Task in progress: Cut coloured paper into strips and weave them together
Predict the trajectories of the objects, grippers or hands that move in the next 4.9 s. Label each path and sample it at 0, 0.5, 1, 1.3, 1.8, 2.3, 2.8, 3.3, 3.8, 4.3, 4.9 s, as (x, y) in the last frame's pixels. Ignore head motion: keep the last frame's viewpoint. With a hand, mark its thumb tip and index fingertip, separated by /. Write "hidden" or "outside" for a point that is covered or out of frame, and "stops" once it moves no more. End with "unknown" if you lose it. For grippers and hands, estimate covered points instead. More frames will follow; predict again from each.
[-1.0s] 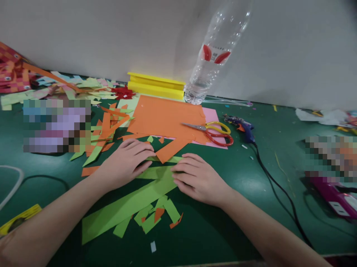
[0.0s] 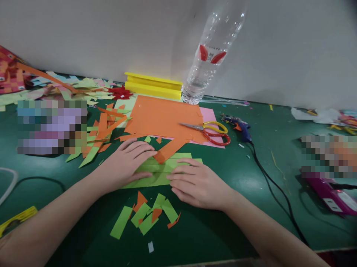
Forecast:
narrow green paper strip: (158, 168) (162, 167) (162, 166) (160, 165) (164, 162) (188, 133) (198, 142) (183, 131) (188, 144) (185, 149) (184, 127)
left hand: (153, 174)/(156, 155) (151, 167)/(150, 168) (152, 167)/(153, 160) (151, 164)/(151, 162) (148, 157)/(149, 159) (141, 148)/(144, 137) (150, 165)/(154, 161) (150, 165)/(156, 162) (150, 165)/(154, 165) (149, 164)/(152, 166) (150, 170)/(154, 168)
right hand: (173, 190)/(171, 188) (176, 173)/(171, 167) (173, 176)/(170, 169) (174, 174)/(170, 171) (179, 168)/(177, 174) (220, 127)/(213, 141) (199, 146)/(194, 145) (191, 159)/(180, 160) (201, 154)/(191, 155) (196, 151)/(209, 157) (170, 117)/(166, 119)

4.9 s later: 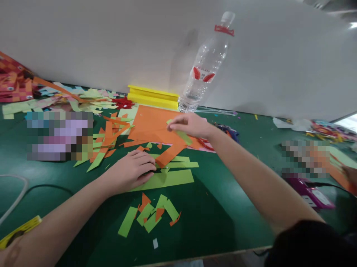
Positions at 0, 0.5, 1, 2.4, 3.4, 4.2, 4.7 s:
wide green paper strip: (157, 180) (157, 180) (160, 177) (163, 175) (161, 173) stops
narrow green paper strip: (182, 134) (176, 102) stops
left hand: (153, 173)/(156, 171) (154, 188)/(157, 172) (153, 182)/(156, 175) (156, 174)/(151, 180) (152, 173)/(149, 179) (158, 182)/(151, 178) (153, 173)/(154, 173)
right hand: (170, 126)/(167, 127) (169, 133)/(164, 126) (174, 190)/(170, 178) (168, 190)/(169, 177) (166, 183)/(161, 169) (169, 178)/(171, 178) (172, 177)/(171, 175)

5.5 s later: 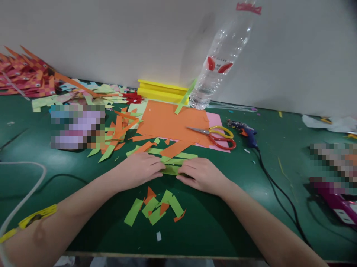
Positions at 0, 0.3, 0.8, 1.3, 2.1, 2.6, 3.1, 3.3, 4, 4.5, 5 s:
left hand: (163, 173)/(162, 170) (164, 172)/(159, 172) (163, 171)/(157, 172) (162, 171)/(157, 173) (161, 171)/(157, 171) (163, 171)/(154, 173) (164, 174)/(151, 175) (162, 176)/(154, 170) (163, 172)/(159, 172) (164, 176)/(154, 182) (165, 180)/(161, 176)
right hand: (177, 177)/(181, 176) (178, 175)/(180, 174) (177, 175)/(180, 174) (177, 174)/(180, 173) (177, 175)/(179, 173) (178, 175)/(180, 173) (178, 182)/(178, 170) (178, 179)/(177, 170) (177, 177)/(175, 163) (177, 181)/(173, 167) (177, 178)/(171, 170)

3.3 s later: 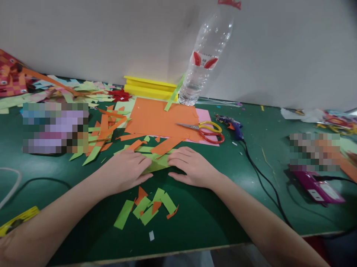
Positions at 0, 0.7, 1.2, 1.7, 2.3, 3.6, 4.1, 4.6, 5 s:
left hand: (153, 173)/(145, 169) (153, 169)/(150, 170) (154, 173)/(145, 181) (156, 178)/(152, 174) (153, 169)/(151, 167) (145, 155)/(149, 156) (154, 165)/(157, 161) (155, 165)/(154, 166) (156, 166)/(153, 166)
right hand: (169, 176)/(168, 167) (169, 174)/(166, 160) (168, 177)/(164, 164) (168, 175)/(162, 167) (168, 173)/(163, 165) (173, 160)/(172, 158) (170, 166)/(170, 169) (167, 173)/(168, 168) (169, 168)/(168, 168)

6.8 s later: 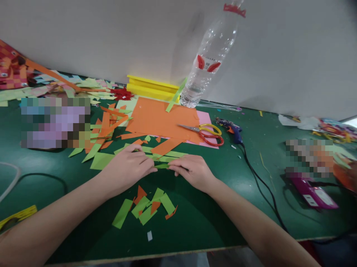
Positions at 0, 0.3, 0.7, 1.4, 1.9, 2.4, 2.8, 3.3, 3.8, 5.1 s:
wide green paper strip: (156, 165) (156, 163) (156, 165) (150, 156) (153, 158) (153, 159) (155, 160) (154, 159) (154, 160) (155, 165)
left hand: (157, 167)/(147, 170) (157, 166)/(150, 167) (157, 165)/(158, 166) (153, 159)/(148, 162) (155, 160)/(145, 165) (156, 161)/(146, 166) (155, 163)/(155, 160) (154, 161)/(150, 164) (155, 162)/(145, 167) (153, 164)/(147, 172)
right hand: (170, 166)/(167, 169) (170, 168)/(167, 169) (166, 171)/(164, 170) (157, 161)/(157, 162) (159, 163)/(157, 165) (158, 164)/(156, 166) (159, 163)/(157, 164) (159, 163)/(157, 165) (160, 164)/(158, 167) (159, 168)/(158, 170)

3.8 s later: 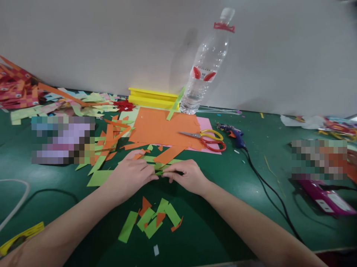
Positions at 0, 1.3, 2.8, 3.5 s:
left hand: (158, 172)/(148, 177) (156, 174)/(151, 182) (154, 173)/(139, 176) (142, 155)/(130, 160)
right hand: (163, 174)/(161, 177) (162, 178)/(161, 180) (164, 174)/(166, 179) (173, 171)/(177, 173)

